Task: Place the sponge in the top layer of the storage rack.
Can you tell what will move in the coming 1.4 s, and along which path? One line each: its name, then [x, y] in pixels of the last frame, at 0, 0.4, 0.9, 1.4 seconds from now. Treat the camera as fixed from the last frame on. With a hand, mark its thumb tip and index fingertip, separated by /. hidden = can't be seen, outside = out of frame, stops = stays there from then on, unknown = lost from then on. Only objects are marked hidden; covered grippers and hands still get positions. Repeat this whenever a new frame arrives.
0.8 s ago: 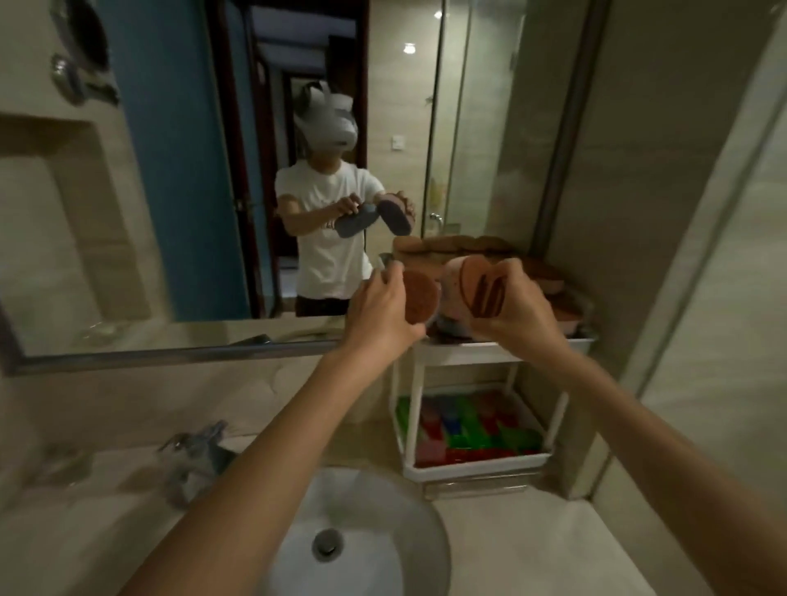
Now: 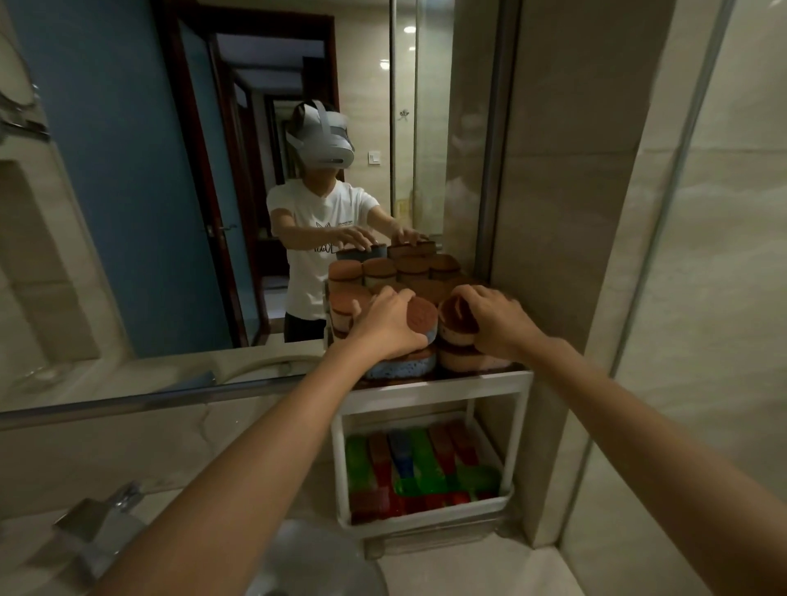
left hand: [425, 334]/[414, 290] [423, 350]/[416, 297] [394, 343]/[395, 312] [396, 342]/[394, 314]
right hand: [460, 336]/[451, 290] [447, 353]/[444, 303] [461, 360]/[460, 305] [460, 357]/[462, 305]

